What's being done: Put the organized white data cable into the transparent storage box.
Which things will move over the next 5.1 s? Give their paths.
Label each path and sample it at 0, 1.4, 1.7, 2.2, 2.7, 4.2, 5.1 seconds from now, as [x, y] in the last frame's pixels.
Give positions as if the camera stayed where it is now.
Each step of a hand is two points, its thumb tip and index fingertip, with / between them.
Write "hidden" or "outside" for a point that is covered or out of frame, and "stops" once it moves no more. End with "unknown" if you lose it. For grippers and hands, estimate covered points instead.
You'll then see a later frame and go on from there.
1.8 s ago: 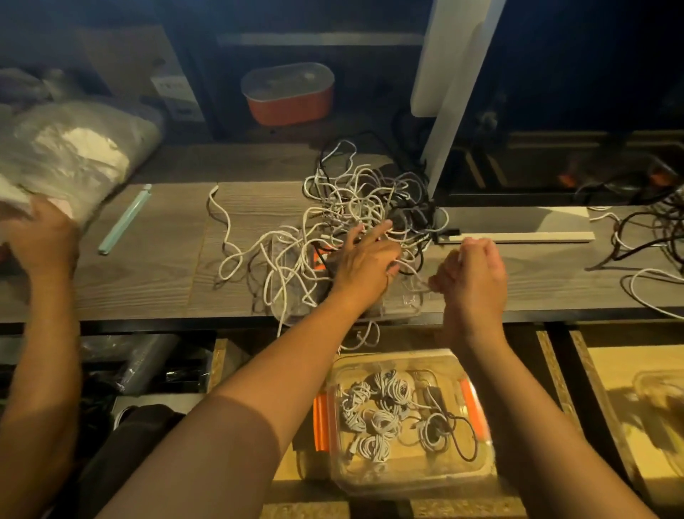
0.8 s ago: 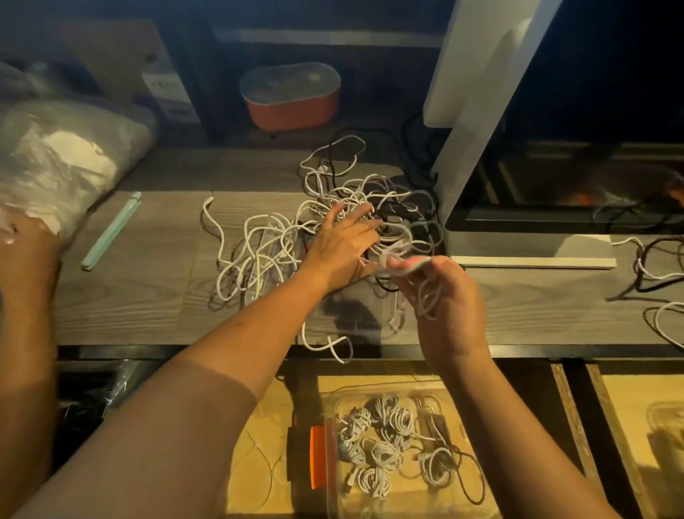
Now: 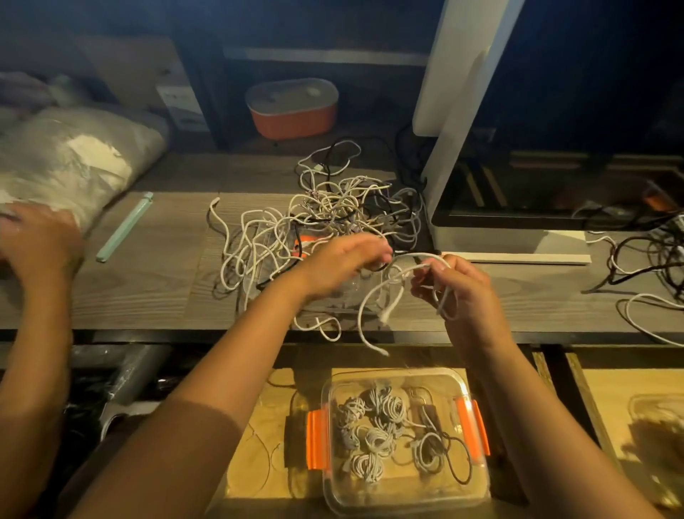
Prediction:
white data cable: [404, 280] [433, 309] [420, 337] [394, 315] [408, 300] [379, 310] [396, 325]
left hand: [384, 245]/[397, 255] [383, 302]/[400, 285] [390, 253]/[403, 280] [404, 312]/[377, 312] [404, 268]/[423, 250] [392, 287]/[422, 281] [367, 325]/[379, 315]
right hand: [425, 261]/[423, 277] [440, 294]/[430, 304] [370, 355]/[375, 365] [408, 311]/[400, 312] [419, 299]/[416, 320] [383, 314]/[387, 359] [427, 318]/[423, 323]

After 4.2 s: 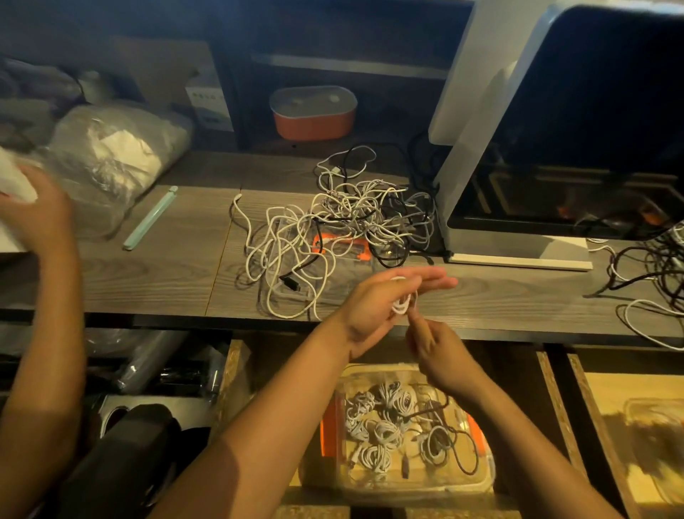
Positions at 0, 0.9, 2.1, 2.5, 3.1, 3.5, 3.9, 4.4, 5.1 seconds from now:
white data cable: [403, 302] [414, 319] [406, 301] [402, 316] [406, 315] [413, 328] [418, 305] [399, 317] [393, 323]
left hand: [417, 280]/[445, 275] [386, 318]/[396, 309] [442, 304]/[413, 253] [412, 266]/[423, 305] [414, 268]/[412, 327] [442, 337]/[426, 344] [424, 313]/[427, 302] [395, 258]/[414, 264] [400, 275]/[413, 303]
right hand: [406, 306]/[408, 347] [445, 312]/[440, 317] [405, 315]/[400, 292] [410, 313]/[400, 300] [396, 320]/[387, 324] [409, 336]/[412, 326] [437, 302]/[435, 327] [378, 349]/[374, 348] [378, 333]/[374, 313]

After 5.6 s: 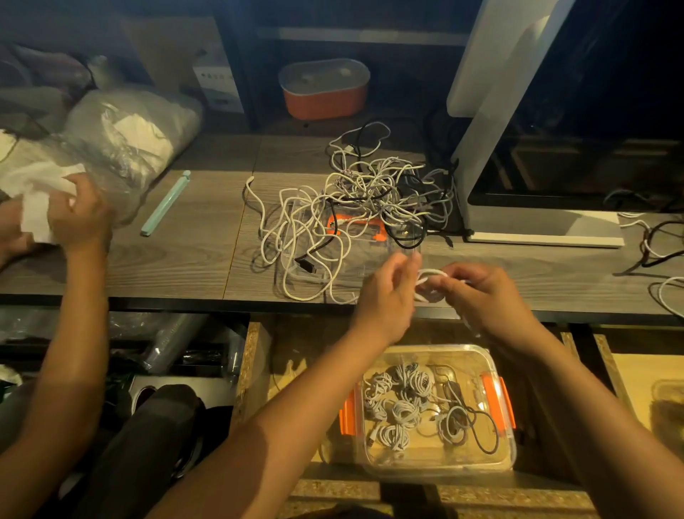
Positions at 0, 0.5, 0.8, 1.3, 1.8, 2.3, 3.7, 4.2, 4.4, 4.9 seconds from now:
white data cable: [427, 280] [443, 301] [441, 308] [434, 272] [416, 286] [441, 278] [407, 273] [429, 274] [412, 274] [436, 320]
left hand: [419, 251]/[426, 273] [439, 267]/[439, 303] [438, 265]/[424, 312] [396, 230]/[428, 263] [385, 241]/[408, 272] [416, 246]/[438, 257] [391, 242]/[399, 270] [397, 229]/[415, 280] [378, 236]/[397, 274] [434, 281]/[428, 311]
right hand: [429, 277]/[422, 287] [435, 291]/[427, 304] [451, 308]/[442, 310] [403, 311]/[405, 296] [381, 347]/[384, 339] [440, 273]/[417, 285] [408, 292]/[412, 317] [418, 285]/[418, 315] [388, 321]/[383, 343] [434, 307]/[442, 312]

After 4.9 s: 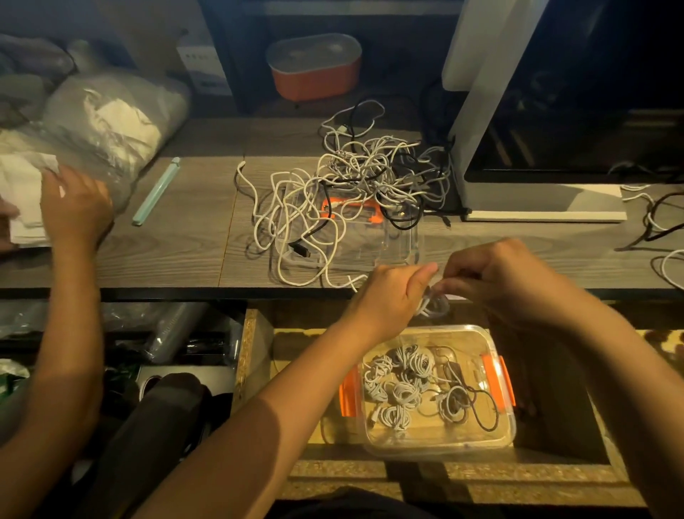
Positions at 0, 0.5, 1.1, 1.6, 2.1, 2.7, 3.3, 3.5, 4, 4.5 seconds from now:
white data cable: [432, 300] [425, 269] [411, 267] [437, 285] [440, 284] [432, 283] [415, 275] [409, 275] [432, 320] [435, 366]
left hand: [429, 260]/[424, 291] [392, 224]/[426, 253] [412, 271]/[424, 272] [405, 235]/[432, 268] [407, 240]/[433, 268] [415, 244]/[421, 276] [385, 241]/[398, 270] [378, 245]/[393, 273] [418, 274]/[421, 297] [419, 328]/[422, 341]
right hand: [429, 286]/[438, 292] [434, 275]/[437, 280] [411, 290]/[411, 306] [417, 305]/[408, 287] [432, 297]/[469, 278] [428, 294]/[425, 279] [419, 294]/[410, 287] [415, 301]/[405, 290] [430, 312]/[429, 305] [463, 338]/[437, 347]

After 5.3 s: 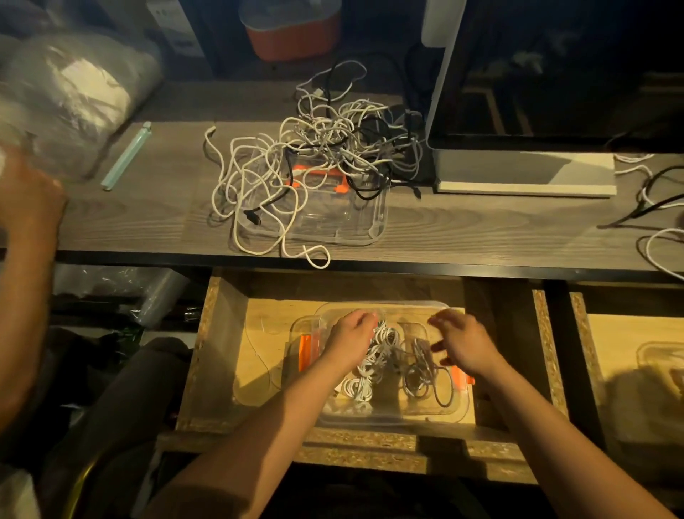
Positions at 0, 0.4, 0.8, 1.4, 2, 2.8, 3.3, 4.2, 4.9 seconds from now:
white data cable: [418, 378] [411, 382] [412, 315] [411, 275] [399, 281] [393, 252] [364, 247] [424, 207] [389, 244]
short black cable tie: [441, 386] [440, 369] [438, 351] [436, 326] [523, 325] [648, 323] stops
left hand: [374, 312]/[384, 318] [375, 324]/[379, 318] [393, 324]/[397, 301] [366, 289]/[357, 283] [367, 257]/[371, 262] [355, 248]/[357, 248] [343, 217]/[338, 220] [354, 223]/[364, 213] [360, 219]/[343, 241]
right hand: [437, 318]/[425, 321] [436, 368]/[430, 351] [438, 328]/[428, 319] [420, 285]/[414, 283] [435, 261]/[443, 221] [446, 237]/[442, 251] [447, 234]/[432, 255] [506, 199]/[492, 187] [373, 256]/[399, 265]

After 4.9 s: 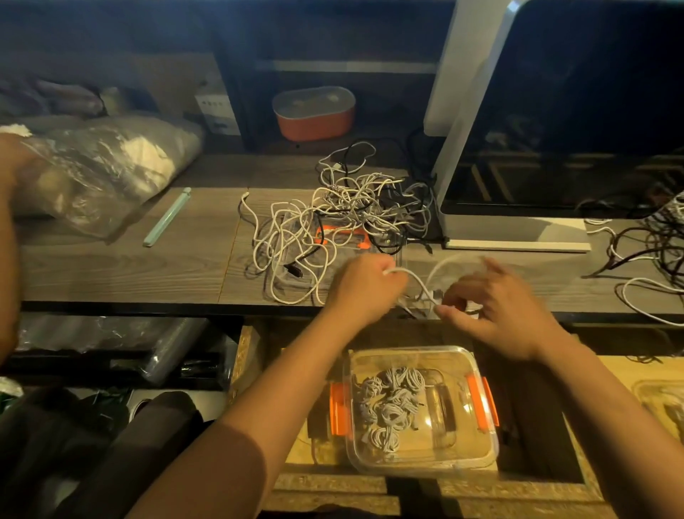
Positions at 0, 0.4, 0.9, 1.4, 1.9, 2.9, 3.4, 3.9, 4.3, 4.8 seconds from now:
white data cable: [425, 291] [434, 269] [410, 339] [434, 283] [449, 276] [432, 282] [426, 294] [460, 284] [428, 308] [425, 284]
left hand: [404, 270]/[394, 289] [379, 263]/[394, 274] [395, 217]/[408, 222] [438, 290]/[406, 293] [432, 280]/[445, 270] [419, 263]/[402, 276] [397, 286]/[406, 301] [390, 280]/[403, 299] [404, 276]/[392, 302] [405, 289]/[407, 280]
right hand: [428, 300]/[437, 309] [452, 267]/[450, 281] [385, 327]/[380, 331] [445, 275]/[444, 273] [470, 275]/[461, 269] [437, 282]/[432, 293] [437, 318]/[430, 299] [483, 273]/[477, 283] [502, 270]/[495, 250] [435, 282]/[425, 277]

